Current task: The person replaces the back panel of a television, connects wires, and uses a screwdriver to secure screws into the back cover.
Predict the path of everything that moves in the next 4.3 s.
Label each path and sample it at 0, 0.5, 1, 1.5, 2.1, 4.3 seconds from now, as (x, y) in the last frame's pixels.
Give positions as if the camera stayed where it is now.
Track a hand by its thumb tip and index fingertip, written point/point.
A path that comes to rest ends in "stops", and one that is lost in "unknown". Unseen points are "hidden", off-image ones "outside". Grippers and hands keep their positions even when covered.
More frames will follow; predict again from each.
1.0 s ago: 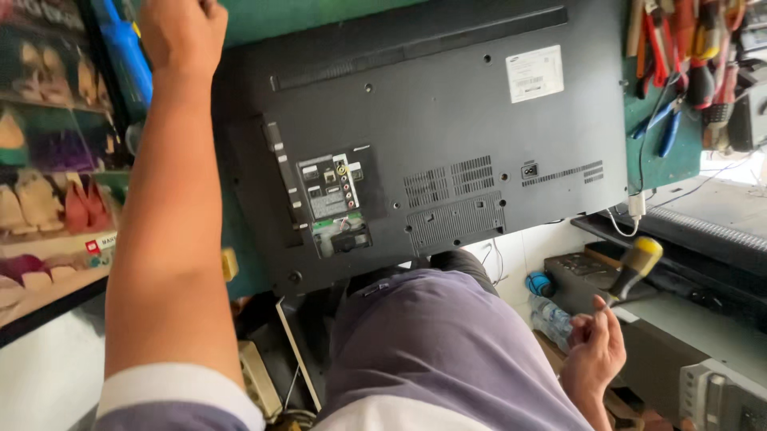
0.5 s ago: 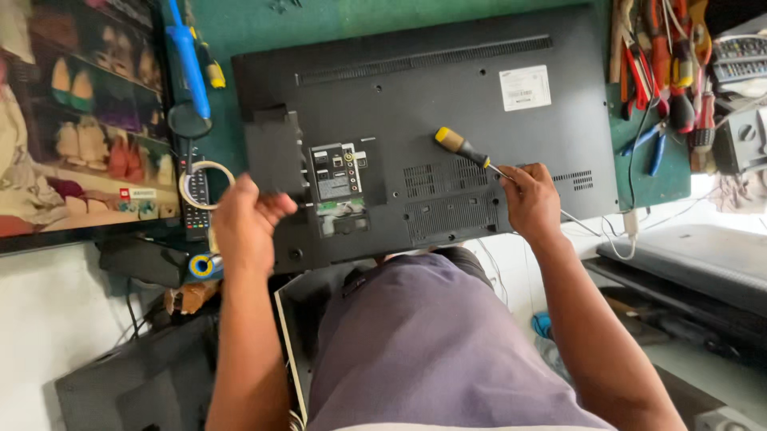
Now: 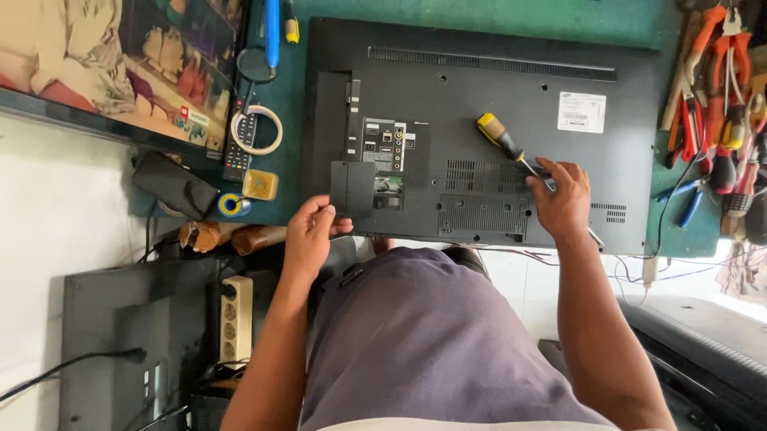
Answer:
yellow and black screwdriver: (525, 165) (516, 168) (511, 178) (512, 177) (512, 177) (736, 345)
small black plastic cover plate: (352, 196) (371, 187) (375, 188) stops
left hand: (330, 216)/(337, 207) (355, 181)/(366, 175) (359, 183)/(377, 172) (361, 189)/(370, 169) (408, 235)/(398, 196) outside
right hand: (531, 184)/(540, 166) (537, 207)/(550, 186) (543, 206)/(546, 197) (543, 206)/(547, 197) (542, 208)/(548, 199) (658, 332)/(685, 317)

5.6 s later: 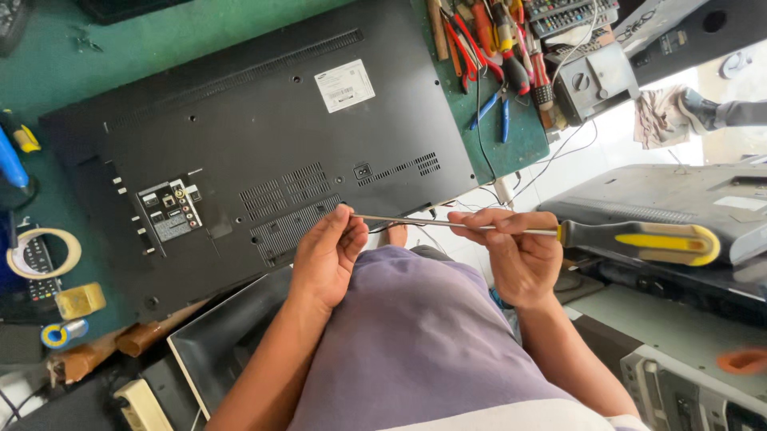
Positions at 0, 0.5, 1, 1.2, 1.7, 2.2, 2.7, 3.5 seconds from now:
yellow and black screwdriver: (545, 232) (589, 211) (568, 166) (553, 163) (543, 160) (539, 166) (543, 164) (525, 163)
small black screw: (350, 214) (416, 188) (486, 172) (484, 172) (488, 174) (480, 179) (487, 181) (487, 177)
left hand: (341, 217)/(352, 220) (381, 205)/(387, 203) (405, 238)/(395, 201) (407, 238)/(394, 200) (382, 244)/(373, 226) (354, 251)/(371, 225) (377, 249)/(378, 224) (353, 242)/(356, 229)
right hand: (499, 241)/(507, 234) (534, 215)/(537, 214) (535, 176)/(540, 169) (525, 173)/(526, 168) (513, 167)/(511, 160) (508, 175)/(519, 168) (519, 173)/(525, 173) (508, 174)/(514, 165)

